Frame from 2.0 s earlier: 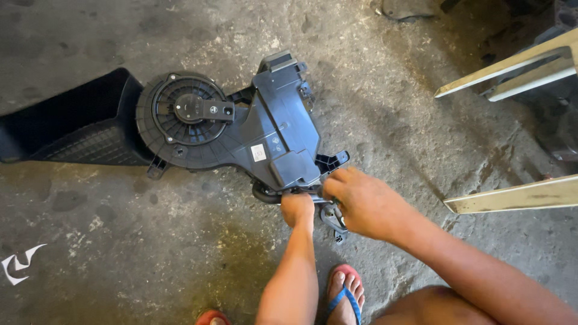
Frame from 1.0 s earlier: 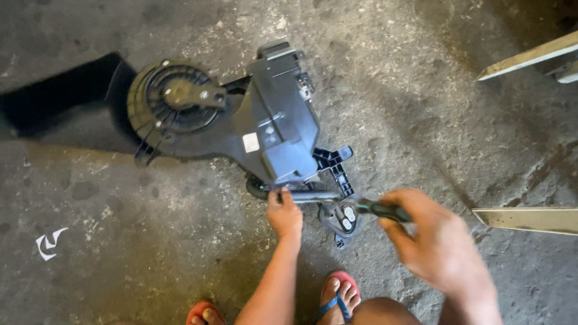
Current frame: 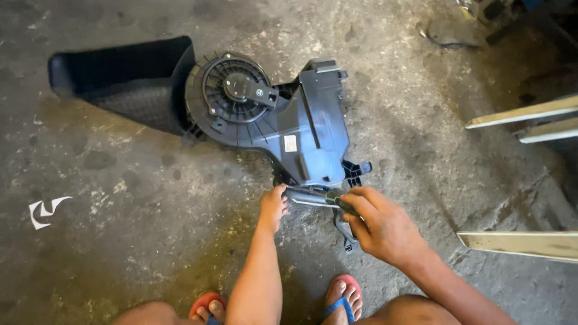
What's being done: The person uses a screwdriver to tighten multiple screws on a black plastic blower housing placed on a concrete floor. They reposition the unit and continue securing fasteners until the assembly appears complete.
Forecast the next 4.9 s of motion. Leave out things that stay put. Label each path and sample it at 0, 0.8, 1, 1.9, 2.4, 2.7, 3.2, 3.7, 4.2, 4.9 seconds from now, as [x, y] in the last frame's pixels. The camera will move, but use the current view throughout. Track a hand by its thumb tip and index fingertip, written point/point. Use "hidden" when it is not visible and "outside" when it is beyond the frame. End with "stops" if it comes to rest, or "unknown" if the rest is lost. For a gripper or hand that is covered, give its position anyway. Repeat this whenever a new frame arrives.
screwdriver with black and teal handle: [331, 198] [327, 197] [326, 198] [330, 194] [322, 201] [323, 194] [314, 192] [305, 190] [307, 195] [306, 190]
left hand: [283, 185]/[285, 193] [282, 185]/[284, 192] [282, 185]/[284, 193] [283, 184]/[285, 191] [283, 183]/[284, 191] [284, 184]/[287, 191] [285, 185]/[288, 191] [285, 184]/[288, 192] [283, 181]/[275, 184] [285, 184]/[283, 178]
right hand: [346, 218]/[344, 199] [342, 220]/[339, 200] [341, 220]/[337, 201] [343, 208]/[353, 188] [339, 227]/[329, 211] [334, 215]/[331, 202] [299, 225]/[292, 218] [316, 208]/[311, 191] [318, 216]/[321, 195] [312, 211]/[318, 182]

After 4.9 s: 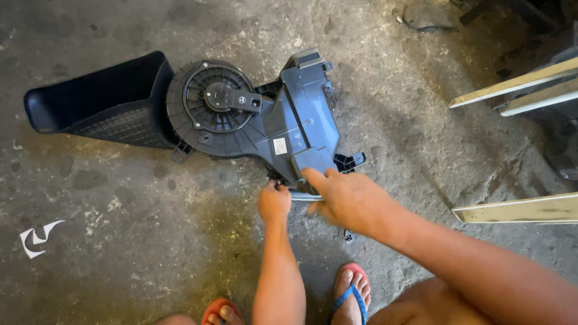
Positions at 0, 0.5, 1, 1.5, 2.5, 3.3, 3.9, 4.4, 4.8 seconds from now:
black plastic blower housing: [254, 129] [251, 128] [251, 127] [254, 126] [257, 128] [255, 128] [255, 131] [255, 123] [262, 120]
screwdriver with black and teal handle: [305, 187] hidden hidden hidden hidden hidden hidden [313, 184] [429, 199]
left hand: [282, 185]/[280, 179] [293, 185]/[279, 186] [292, 183]/[276, 187] [297, 185]/[276, 185] [296, 186]/[279, 185] [293, 187]/[277, 183] [292, 186]/[278, 183] [285, 189]/[278, 185] [243, 186]/[244, 185]
right hand: [313, 206]/[316, 178] [310, 210]/[294, 184] [318, 214]/[294, 186] [312, 213]/[291, 193] [308, 218]/[295, 197] [315, 219]/[301, 194] [310, 207]/[308, 195] [329, 200]/[327, 188] [446, 217]/[448, 200]

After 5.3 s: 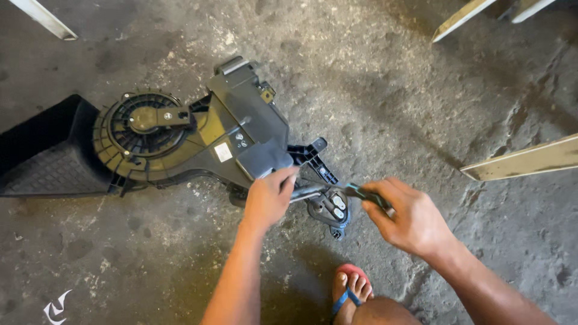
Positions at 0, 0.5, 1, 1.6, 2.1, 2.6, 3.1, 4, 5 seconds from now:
screwdriver with black and teal handle: [350, 190] [332, 171] [330, 170] [323, 158] [320, 161] [322, 151] [314, 149] [310, 146] [317, 146]
left hand: [293, 178]/[294, 171] [304, 174]/[307, 170] [306, 173]/[308, 170] [309, 173]/[307, 168] [310, 170]/[305, 169] [313, 166]/[305, 164] stops
right hand: [367, 204]/[364, 190] [344, 184]/[341, 167] [341, 182]/[337, 166] [343, 169]/[327, 160] [333, 169]/[322, 160] [332, 113]/[331, 111] [309, 119]/[304, 114] [305, 105]/[312, 109] [326, 152]/[320, 145]

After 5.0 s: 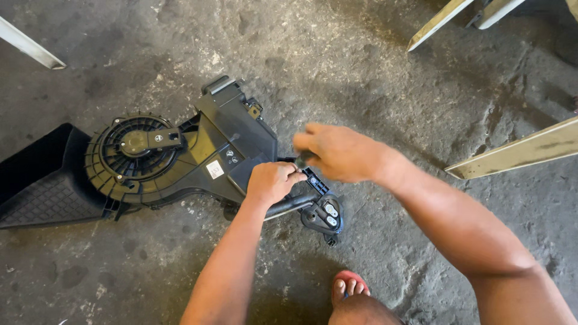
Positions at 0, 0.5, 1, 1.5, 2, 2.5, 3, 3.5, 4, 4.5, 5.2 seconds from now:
screwdriver with black and teal handle: [303, 160] [303, 158] [309, 152] [312, 155] [316, 160] [322, 168] [348, 173] [417, 193] [404, 190] [383, 187] [375, 188]
left hand: [305, 176]/[296, 174] [304, 175]/[297, 173] [308, 179]/[296, 172] [308, 178]/[302, 172] [310, 184]/[301, 168] [310, 180]/[296, 162] [300, 168]/[297, 163] [303, 189]/[301, 191] [302, 198]/[300, 199] [288, 176]/[290, 179] [228, 156]/[221, 170]
right hand: [312, 165]/[306, 159] [304, 167]/[294, 140] [308, 162]/[306, 133] [309, 166]/[302, 126] [317, 168]/[317, 146] [328, 175]/[324, 162] [360, 181]/[363, 170] [444, 200]/[453, 191] [430, 197]/[439, 188] [405, 194]/[414, 189] [395, 193]/[404, 191]

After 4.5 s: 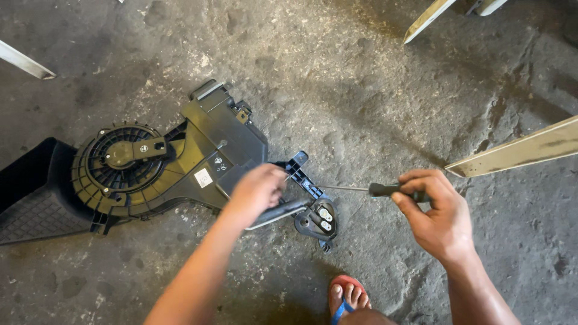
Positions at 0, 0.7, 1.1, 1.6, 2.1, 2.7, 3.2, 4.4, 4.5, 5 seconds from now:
screwdriver with black and teal handle: [374, 190] [366, 190] [355, 191] [360, 177] [361, 175] [327, 175] [324, 173] stops
left hand: [279, 177]/[282, 180] [219, 157]/[213, 171] [219, 156]/[214, 173] [219, 157]/[213, 174] [220, 156]/[214, 174] [219, 156]/[214, 174] [220, 156]/[214, 173] [215, 144]/[216, 162] [213, 144]/[222, 161] [299, 176]/[301, 169]
right hand: [396, 197]/[406, 191] [386, 196]/[396, 193] [372, 198]/[376, 184] [407, 146]/[395, 159] [410, 152]/[398, 166] [342, 168]/[335, 176] [342, 143]/[327, 148] [334, 173]/[337, 170] [330, 176]/[327, 149] [329, 170]/[322, 165]

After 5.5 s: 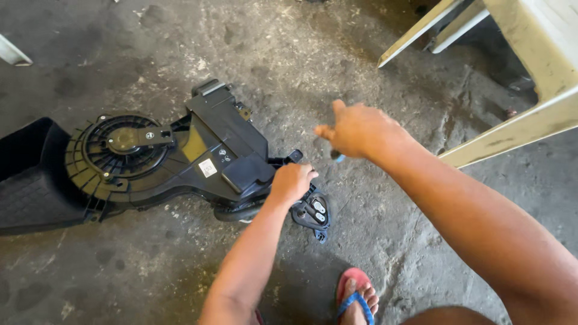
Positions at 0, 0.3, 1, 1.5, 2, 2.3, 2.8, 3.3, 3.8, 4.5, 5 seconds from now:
black plastic blower housing: [179, 159] [182, 160] [179, 163] [174, 164] [174, 166] [177, 164] [172, 178] [206, 172] [209, 166] [206, 169] [193, 172]
screwdriver with black and teal handle: [335, 155] [325, 151] [333, 154] [392, 103] [380, 142] [378, 139] [352, 140] [293, 130] [285, 133] [282, 151] [273, 150]
left hand: [316, 173]/[308, 174] [317, 174]/[310, 172] [307, 182]/[300, 181] [306, 159]/[303, 164] [304, 186]/[293, 187] [305, 198]/[288, 195] [283, 256]/[269, 249] [267, 170]/[260, 162] [271, 175]/[265, 171] [274, 199]/[262, 199] [258, 210]/[251, 206]
right hand: [323, 134]/[340, 117] [323, 130]/[332, 122] [343, 155]/[338, 145] [418, 85]/[428, 74] [388, 113]/[392, 105] [387, 114]/[391, 108] [358, 113]/[360, 107] [292, 128]/[295, 115] [290, 136]/[293, 126] [282, 156]/[285, 147] [274, 181]/[274, 167]

